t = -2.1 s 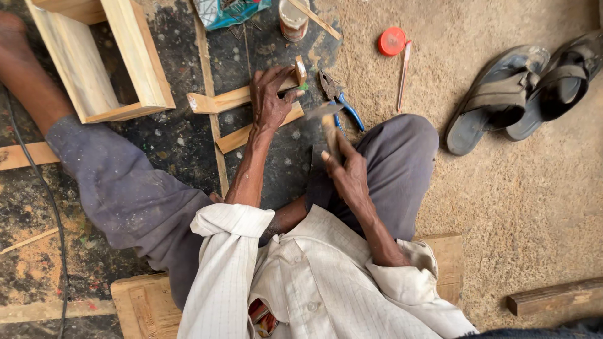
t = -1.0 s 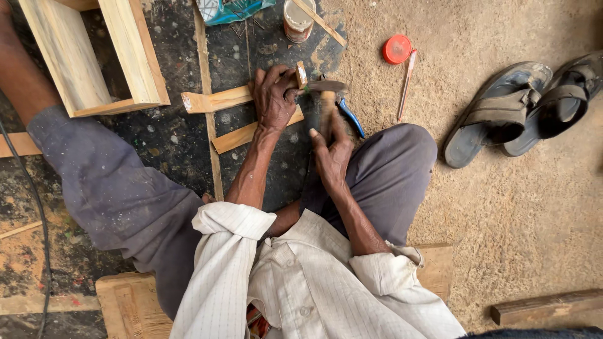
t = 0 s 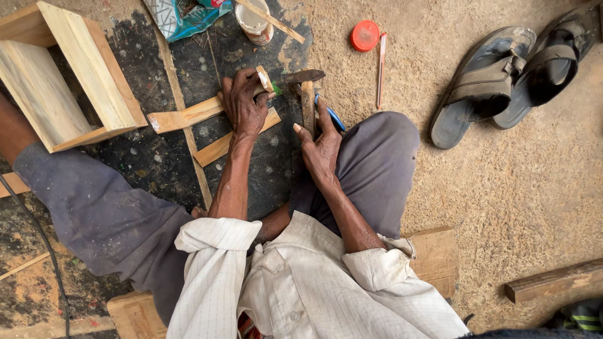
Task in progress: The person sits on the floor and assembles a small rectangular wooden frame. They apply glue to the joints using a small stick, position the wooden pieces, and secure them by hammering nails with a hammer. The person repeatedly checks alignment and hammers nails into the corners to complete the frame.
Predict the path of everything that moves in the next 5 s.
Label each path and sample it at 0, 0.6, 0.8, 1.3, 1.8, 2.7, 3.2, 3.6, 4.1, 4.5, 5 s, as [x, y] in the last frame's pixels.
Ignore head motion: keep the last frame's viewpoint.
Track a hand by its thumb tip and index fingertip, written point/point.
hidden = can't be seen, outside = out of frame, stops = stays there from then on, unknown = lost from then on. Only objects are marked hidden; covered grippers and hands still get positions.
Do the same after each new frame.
hammer with wooden handle: [307, 102] [291, 94] [304, 84] [342, 75] [338, 66] [332, 88] stops
U-shaped wooden frame: [209, 107] [208, 109] [209, 105] [225, 92] [225, 92] [225, 92] [225, 92] [246, 90] [185, 120] stops
flat wooden slat: [234, 139] [234, 139] [234, 139] [246, 122] [244, 125] [213, 88] [216, 91] [209, 93] [209, 101] stops
left hand: [272, 92]/[268, 87] [270, 95]/[262, 82] [275, 92]/[267, 74] [240, 137]/[241, 119] [248, 131]/[246, 105] [199, 97]/[203, 75] [196, 103]/[199, 80] [240, 92]/[228, 59] [259, 88]/[246, 58] stops
right hand: [299, 128]/[320, 98] [287, 120]/[302, 95] [300, 109]/[315, 86] [327, 88]/[343, 55] [322, 80]/[330, 61] [288, 67]/[283, 46] [284, 70]/[281, 48] [273, 73]/[269, 45] [260, 84]/[249, 61] [255, 88]/[244, 65] [267, 96]/[253, 65]

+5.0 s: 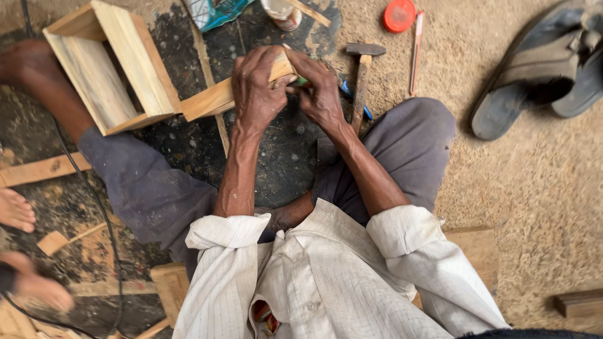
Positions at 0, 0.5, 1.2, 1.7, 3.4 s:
U-shaped wooden frame: [222, 108] [236, 102] [244, 97] [242, 98] [249, 93]
flat wooden slat: [236, 90] [251, 80] [259, 76] [260, 75] [267, 66]
left hand: [288, 76]/[279, 49] [310, 66]/[297, 37] [311, 63]/[302, 32] [315, 57]/[306, 27] [325, 49]/[313, 18]
right hand: [299, 85]/[285, 54] [316, 70]/[313, 44] [324, 65]/[313, 44] [325, 70]/[322, 40] [336, 53]/[330, 17]

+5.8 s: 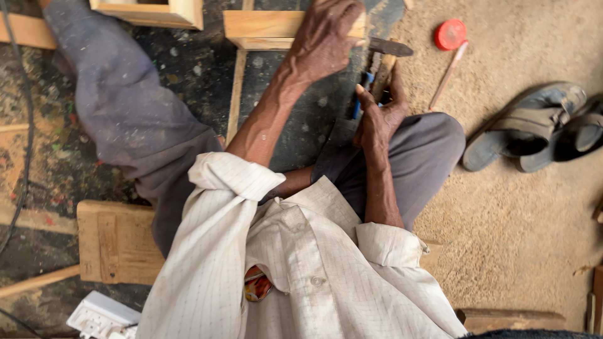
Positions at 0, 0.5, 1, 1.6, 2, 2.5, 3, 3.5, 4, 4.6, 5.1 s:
hammer with wooden handle: [382, 73] [373, 73] [396, 69] [364, 74] [368, 70] [395, 54] [371, 53] [369, 52] [376, 56] [385, 50] [392, 47]
U-shaped wooden frame: [279, 43] hidden hidden [247, 50] [246, 50] [272, 50] [264, 51] [261, 51] [268, 50] [279, 48] [282, 45]
flat wooden slat: [292, 24] hidden hidden [263, 33] [262, 32] [284, 33] [277, 35] [274, 36] [280, 34] [292, 32] [297, 31]
right hand: [358, 89]/[397, 61] [358, 95]/[397, 56] [373, 90]/[409, 62] [343, 91]/[374, 69] [345, 90]/[383, 66] [387, 78]/[405, 53] [373, 81]/[389, 52] [374, 82]/[381, 54] [377, 81]/[385, 54] [387, 81]/[394, 51] [383, 74]/[398, 45]

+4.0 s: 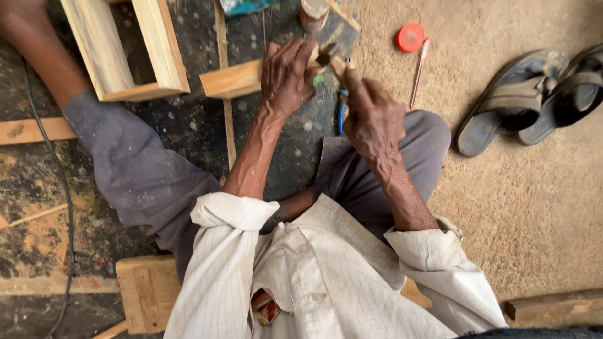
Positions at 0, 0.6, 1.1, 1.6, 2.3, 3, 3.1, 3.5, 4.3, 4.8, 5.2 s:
hammer with wooden handle: [344, 73] [346, 67] [350, 64] [349, 63] [345, 63] [346, 63] [355, 59] [349, 61] [318, 98] stops
U-shaped wooden frame: [252, 90] [260, 86] [263, 83] [265, 82] [267, 81] [267, 81] [268, 79] [266, 81] [257, 64] [287, 55] [275, 55]
flat wooden slat: [259, 74] [269, 70] [273, 68] [275, 65] [276, 64] [276, 64] [276, 61] [275, 62] [270, 44] [278, 38] [272, 43]
left hand: [312, 62]/[312, 45] [316, 63]/[319, 40] [320, 61]/[321, 35] [319, 61]/[322, 37] [322, 59]/[325, 34] [319, 63]/[324, 30] [324, 62]/[324, 31] [317, 61]/[324, 35] [323, 41]/[312, 6] [252, 50]/[254, 43] [238, 39]/[243, 40]
right hand: [353, 94]/[352, 70] [362, 92]/[359, 65] [356, 87]/[361, 59] [366, 85]/[363, 59] [361, 86]/[365, 56] [361, 84]/[365, 55] [363, 81]/[364, 55] [366, 83]/[364, 56] [317, 103]/[318, 88] [316, 104]/[326, 84] [318, 104]/[331, 79]

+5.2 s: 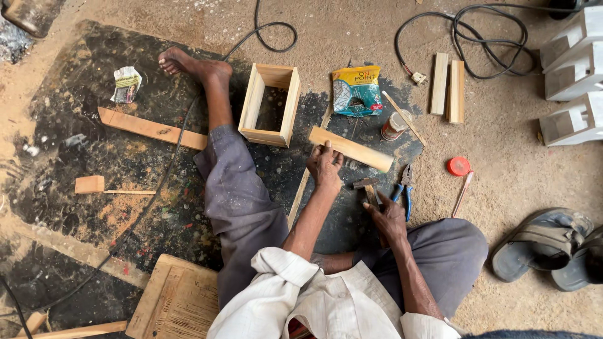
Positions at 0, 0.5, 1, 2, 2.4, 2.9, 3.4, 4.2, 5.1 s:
hammer with wooden handle: [372, 198] [375, 209] [374, 241] [374, 241] [374, 241] [374, 241] [374, 241] [373, 217] [393, 182]
U-shaped wooden frame: [350, 157] [326, 173] [295, 177] [295, 181] [296, 180] [298, 179] [299, 179] [306, 179] [305, 178]
flat wooden slat: [351, 149] [319, 165] [312, 172] [309, 174] [310, 173] [313, 171] [313, 170] [318, 169] [319, 170]
left hand: [329, 139]/[331, 141] [335, 159]/[340, 151] [349, 190]/[353, 161] [346, 185]/[350, 166] [348, 185]/[352, 165] [354, 183]/[358, 162] [351, 181]/[357, 161] [359, 182]/[362, 160] [358, 181]/[362, 162]
right hand: [367, 206]/[381, 191] [370, 193]/[381, 169] [350, 183]/[353, 166] [355, 188]/[351, 165] [352, 184]/[356, 162] [357, 190]/[359, 169] [356, 183]/[357, 164] [366, 195]/[380, 172] [388, 215]/[394, 192]

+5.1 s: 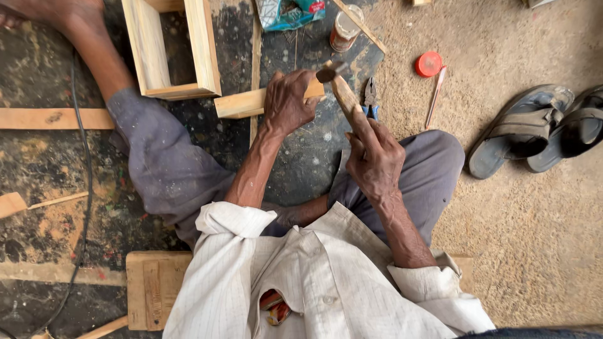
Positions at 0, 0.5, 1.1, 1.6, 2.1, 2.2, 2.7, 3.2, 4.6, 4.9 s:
right hand: [353, 135]/[355, 109] [357, 130]/[360, 112] [353, 131]/[355, 110] [363, 133]/[360, 111] [359, 134]/[358, 112] [358, 133]/[357, 112] [357, 131]/[356, 111] [357, 131]/[355, 109] [366, 132]/[360, 109] [363, 127]/[360, 108]

